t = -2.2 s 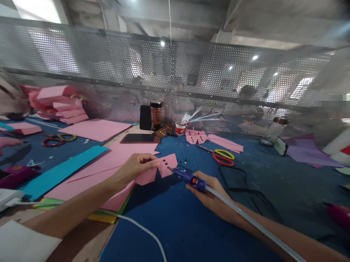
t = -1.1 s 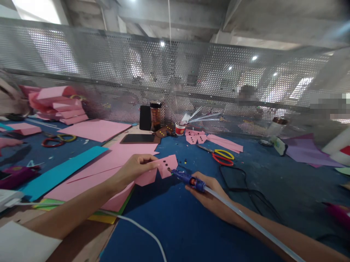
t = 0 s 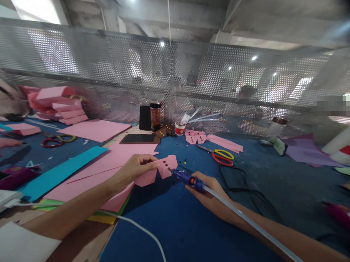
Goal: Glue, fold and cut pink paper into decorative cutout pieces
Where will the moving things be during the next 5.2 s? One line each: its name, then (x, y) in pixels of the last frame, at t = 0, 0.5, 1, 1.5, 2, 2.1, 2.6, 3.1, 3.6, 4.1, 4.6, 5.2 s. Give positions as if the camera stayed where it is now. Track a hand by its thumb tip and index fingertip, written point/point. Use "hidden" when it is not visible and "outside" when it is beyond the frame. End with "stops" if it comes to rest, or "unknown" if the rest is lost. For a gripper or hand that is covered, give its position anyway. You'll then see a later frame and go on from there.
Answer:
pink paper cutout with dark dots: (157, 167) (157, 167) (157, 167) (158, 167) (157, 166) (157, 166) (160, 169) (178, 175) (189, 164) (181, 159) (183, 163) (184, 164)
blue hot glue gun: (190, 180) (190, 179) (191, 177) (190, 178) (191, 177) (191, 177) (206, 163) (211, 161) (226, 153) (217, 160) (196, 179) (196, 179)
left hand: (163, 163)/(161, 167) (163, 163)/(161, 167) (163, 163)/(161, 167) (163, 163)/(161, 167) (162, 163)/(160, 167) (163, 163)/(161, 167) (166, 164)/(164, 171) (183, 170)/(180, 174) (173, 165)/(173, 161) (168, 160)/(166, 165) (169, 164)/(169, 169) (171, 165)/(170, 169)
right hand: (189, 188)/(191, 186) (189, 188)/(192, 187) (189, 186)/(192, 185) (189, 186)/(192, 185) (190, 186)/(193, 186) (190, 186)/(193, 186) (196, 170)/(197, 168) (199, 171)/(200, 171) (212, 160)/(212, 160) (205, 167)/(205, 168) (191, 188)/(196, 189) (192, 187)/(197, 190)

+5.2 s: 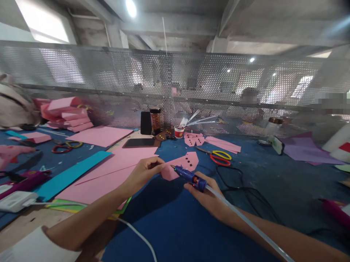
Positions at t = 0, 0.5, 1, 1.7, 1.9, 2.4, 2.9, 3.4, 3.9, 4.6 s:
pink paper cutout with dark dots: (180, 164) (180, 164) (180, 164) (180, 164) (180, 164) (180, 163) (179, 164) (180, 164) (179, 163) (158, 142)
blue hot glue gun: (191, 178) (191, 177) (191, 177) (190, 178) (190, 178) (191, 178) (190, 178) (190, 178) (192, 176) (197, 167)
left hand: (168, 165)/(167, 169) (168, 165)/(167, 169) (168, 166)/(167, 169) (168, 166)/(167, 170) (168, 166)/(167, 170) (168, 166)/(168, 169) (168, 166)/(167, 170) (168, 166)/(167, 170) (167, 165)/(167, 169) (148, 149)/(149, 152)
right hand: (187, 185)/(193, 188) (188, 184)/(196, 189) (188, 184)/(193, 187) (188, 185)/(192, 187) (188, 185)/(192, 188) (188, 184)/(196, 189) (187, 185)/(194, 188) (188, 184)/(195, 188) (187, 182)/(193, 185) (191, 173)/(194, 179)

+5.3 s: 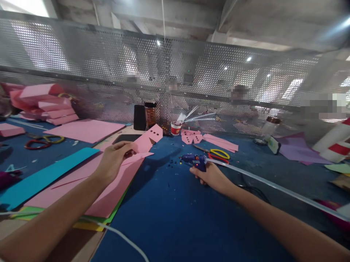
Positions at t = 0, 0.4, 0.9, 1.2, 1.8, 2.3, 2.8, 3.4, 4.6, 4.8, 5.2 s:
pink paper cutout with dark dots: (147, 139) (147, 140) (148, 140) (149, 140) (149, 141) (150, 141) (150, 140) (150, 140) (156, 143) (162, 148) (171, 157)
blue hot glue gun: (195, 161) (198, 162) (195, 162) (195, 162) (195, 162) (194, 161) (194, 161) (195, 161) (196, 163) (195, 166) (189, 177)
left hand: (137, 146)/(137, 149) (136, 147)/(137, 148) (138, 147)/(138, 148) (138, 147)/(138, 148) (139, 147)/(139, 149) (139, 148)/(139, 149) (140, 147)/(139, 149) (140, 147)/(140, 150) (144, 150)/(145, 154) (150, 154)/(151, 157) (156, 162)/(159, 164)
right hand: (191, 168)/(195, 173) (195, 170)/(199, 175) (193, 170)/(198, 173) (193, 169)/(198, 173) (193, 168)/(198, 172) (193, 168)/(197, 172) (193, 167)/(197, 171) (193, 167)/(197, 171) (191, 169)/(192, 173) (189, 173)/(191, 177) (185, 184)/(188, 183)

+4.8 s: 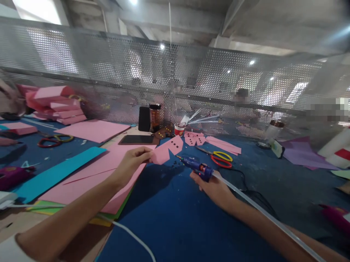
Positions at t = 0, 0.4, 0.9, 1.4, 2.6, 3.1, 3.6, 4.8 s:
pink paper cutout with dark dots: (167, 148) (176, 157) (178, 160) stops
blue hot glue gun: (198, 167) (192, 178) stops
left hand: (155, 154)/(156, 157) (161, 162)/(164, 164) (164, 164)/(165, 166) stops
right hand: (192, 174)/(195, 177) (189, 184)/(192, 183) stops

